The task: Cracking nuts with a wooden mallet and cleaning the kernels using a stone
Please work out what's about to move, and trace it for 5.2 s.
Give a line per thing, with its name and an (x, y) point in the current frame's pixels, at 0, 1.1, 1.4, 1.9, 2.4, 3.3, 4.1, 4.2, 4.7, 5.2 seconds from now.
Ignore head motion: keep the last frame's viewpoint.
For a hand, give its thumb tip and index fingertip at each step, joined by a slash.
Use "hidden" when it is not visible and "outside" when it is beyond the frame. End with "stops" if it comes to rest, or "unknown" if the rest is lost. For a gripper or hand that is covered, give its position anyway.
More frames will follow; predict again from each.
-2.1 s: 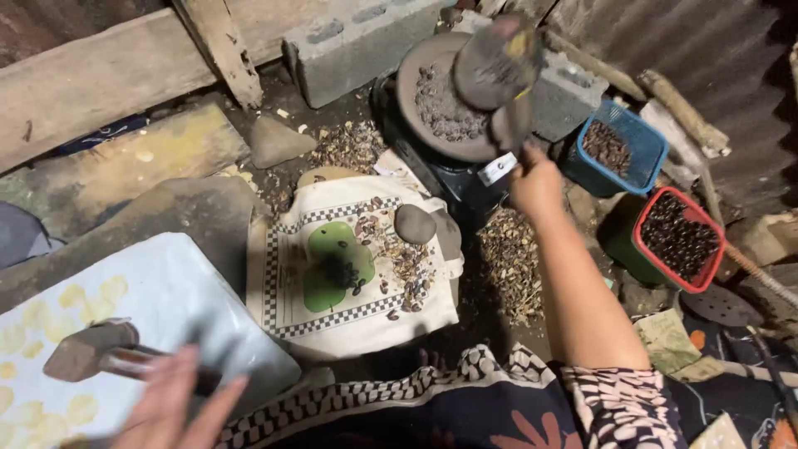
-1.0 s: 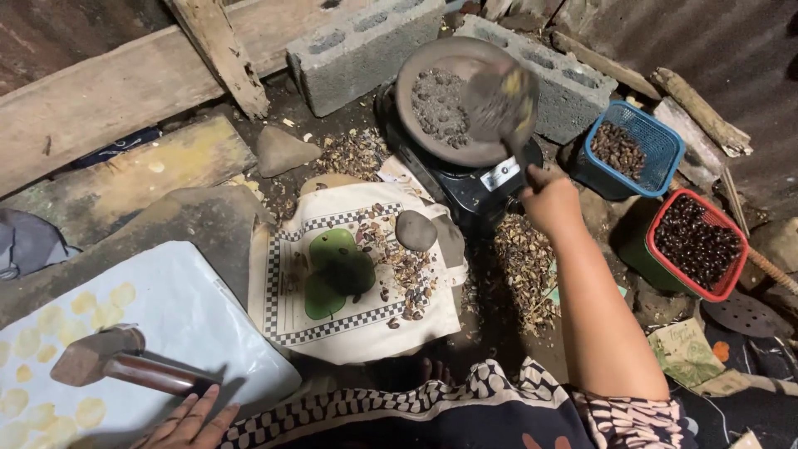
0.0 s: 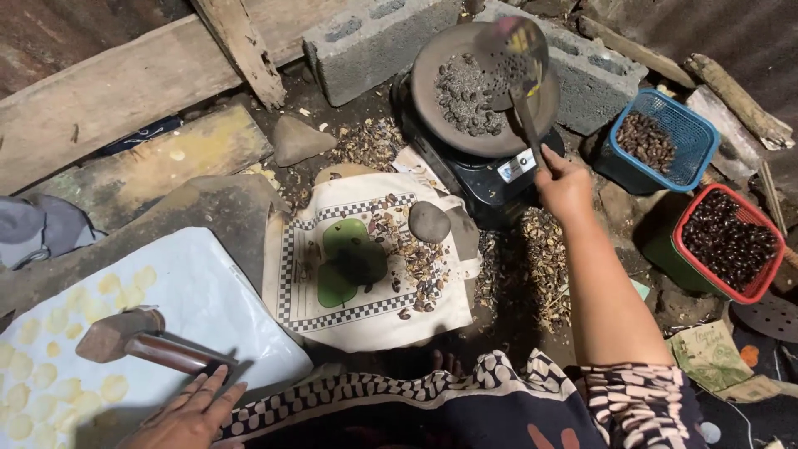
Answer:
round grey stone: (429, 221) (429, 221) (429, 221) (437, 226) (396, 246) (399, 233) (411, 235) (403, 231) (413, 239) (396, 228)
left hand: (226, 430)/(239, 386) (307, 332)/(307, 297) (369, 293)/(356, 227) (382, 252)/(382, 243) (378, 249)/(377, 233) (372, 250)/(372, 240) (386, 250)/(382, 246) (386, 252)/(378, 240) (373, 246)/(368, 234) (387, 250)/(375, 236)
right hand: (544, 175)/(547, 151) (374, 277)/(381, 252) (430, 250)/(429, 233) (428, 224)/(432, 205) (397, 257)/(394, 230) (392, 242)/(396, 218) (409, 244)/(412, 218) (401, 243)/(403, 216) (405, 248)/(416, 227) (391, 244)/(397, 215)

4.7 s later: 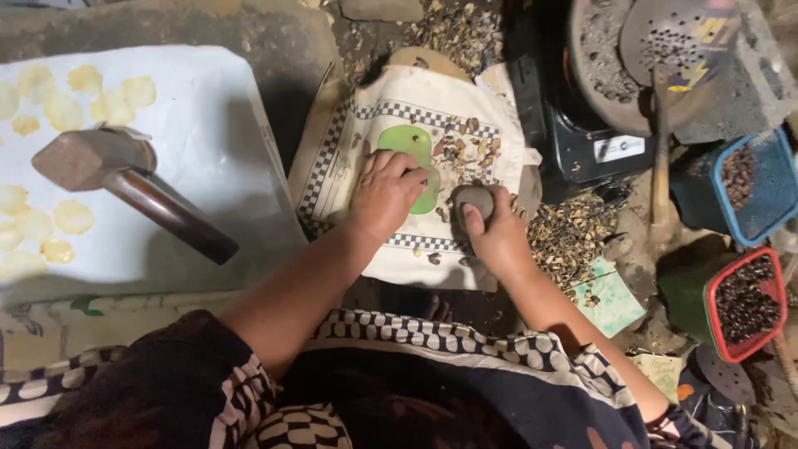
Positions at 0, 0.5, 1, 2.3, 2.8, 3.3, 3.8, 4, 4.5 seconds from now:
round grey stone: (471, 203) (464, 185) (454, 188) (446, 189) (443, 181) (432, 185) (440, 188) (453, 201) (456, 184)
left hand: (423, 191)/(424, 177) (434, 202)/(430, 181) (420, 193)/(419, 182) (425, 200)/(427, 169) (420, 192)/(425, 180) (418, 193)/(417, 165) (411, 185)/(412, 179) (428, 195)/(427, 185) (409, 183)/(420, 173)
right hand: (463, 212)/(481, 192) (454, 202)/(472, 171) (450, 209)/(464, 185) (448, 205)/(460, 170) (450, 200)/(461, 172) (440, 198)/(453, 164) (439, 206)/(458, 183) (452, 219)/(463, 186) (453, 194)/(472, 176)

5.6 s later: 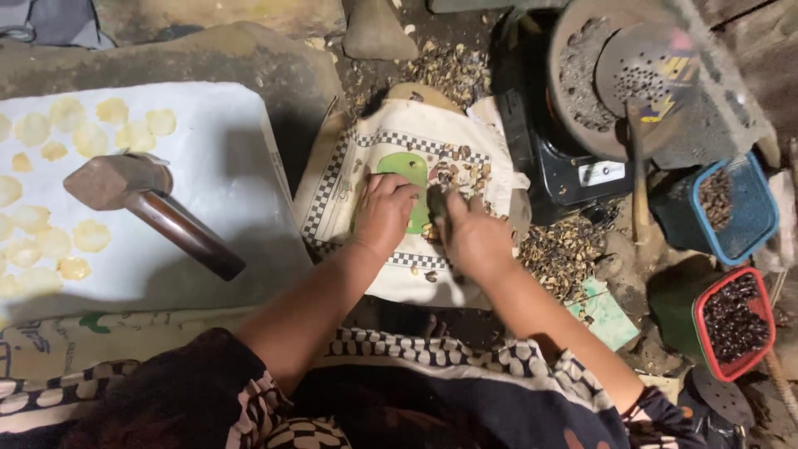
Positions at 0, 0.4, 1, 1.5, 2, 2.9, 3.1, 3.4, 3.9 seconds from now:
round grey stone: (438, 203) (428, 202) (495, 184) (489, 178) stops
left hand: (418, 202)/(423, 191) (417, 212)/(420, 181) (440, 192)/(444, 191) (437, 177)/(441, 171) (429, 180)/(427, 179) (431, 257)/(438, 244) (426, 258)/(424, 260) (421, 254)/(425, 251) (419, 206)/(420, 199)
right hand: (445, 224)/(457, 201) (436, 216)/(450, 183) (478, 214)/(485, 170) (508, 194)/(509, 190) (493, 217)/(502, 212) (497, 227)/(495, 223) (477, 229)/(480, 223) (450, 229)/(450, 226) (447, 221)/(445, 214)

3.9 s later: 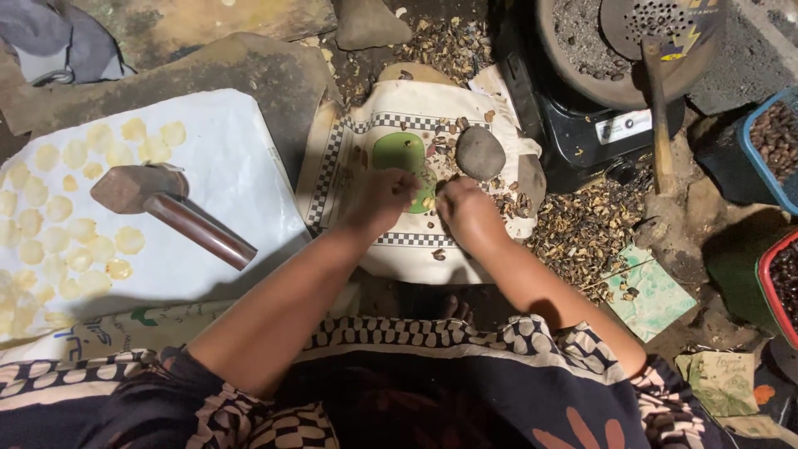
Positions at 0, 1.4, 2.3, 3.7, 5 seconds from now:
mallet with brown handle: (158, 202) (158, 202) (190, 211) (75, 81) (186, 178)
left hand: (412, 193)/(413, 187) (437, 182)/(451, 186) (130, 181)/(131, 167) (164, 165)/(157, 163) (115, 195)/(102, 191)
right hand: (442, 205)/(440, 199) (453, 206)/(437, 194) (171, 235)/(209, 219) (61, 130)/(88, 134) (178, 202)/(204, 183)

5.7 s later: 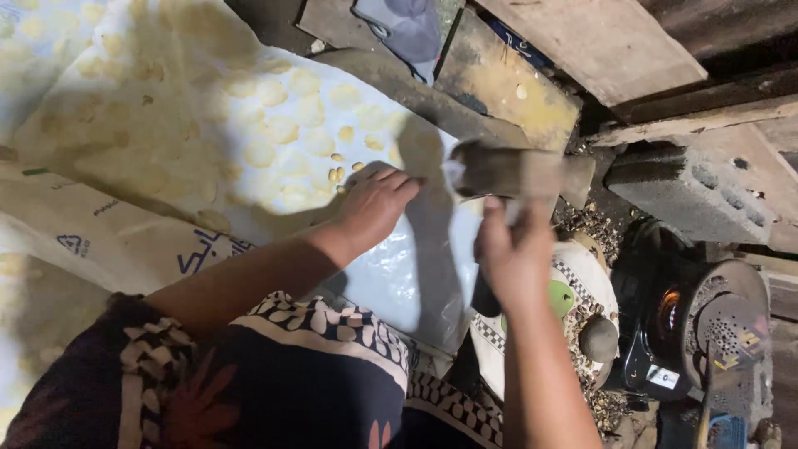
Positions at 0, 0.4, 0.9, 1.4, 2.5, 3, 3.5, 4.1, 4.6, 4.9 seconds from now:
mallet with brown handle: (517, 185) (436, 212) (439, 206) (417, 191) (395, 171) (387, 188) (434, 142) (362, 163) (475, 191) (380, 175)
left hand: (407, 198)/(410, 191) (372, 186)/(373, 155) (355, 184)/(357, 180) (361, 180)/(366, 156) (340, 172)/(339, 161) (319, 171)/(324, 163) (328, 169)/(324, 144) (304, 166)/(305, 159) (355, 182)/(354, 160) (326, 218)/(319, 201)
right hand: (485, 204)/(490, 216) (422, 228)/(448, 228) (425, 220)/(447, 222) (429, 205)/(441, 216) (403, 190)/(416, 200) (381, 204)/(408, 201) (394, 185)/(392, 187) (358, 189)/(384, 178) (409, 206)/(418, 195) (377, 210)/(405, 208)

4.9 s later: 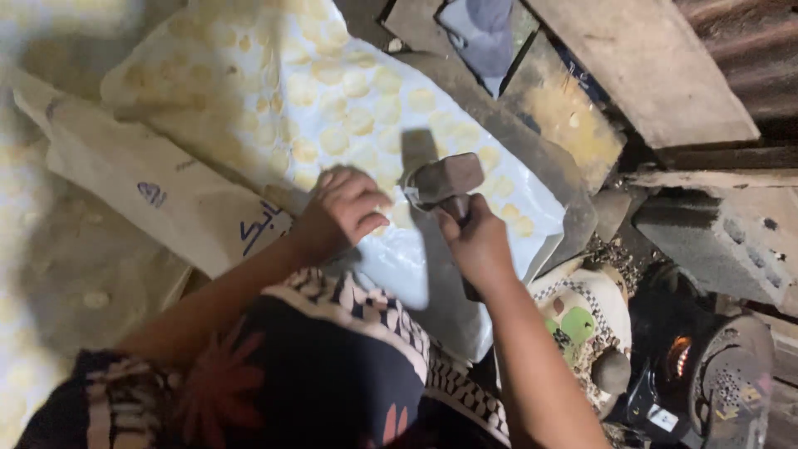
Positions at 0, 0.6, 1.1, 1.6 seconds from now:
mallet with brown handle: (448, 187) (484, 252) outside (608, 207)
left hand: (390, 219)/(387, 202) (437, 167)/(442, 160) (528, 212)/(535, 209) (455, 172)/(456, 133)
right hand: (440, 221)/(464, 223) (471, 272)/(487, 280) (708, 312)/(661, 322) (581, 222)/(590, 238)

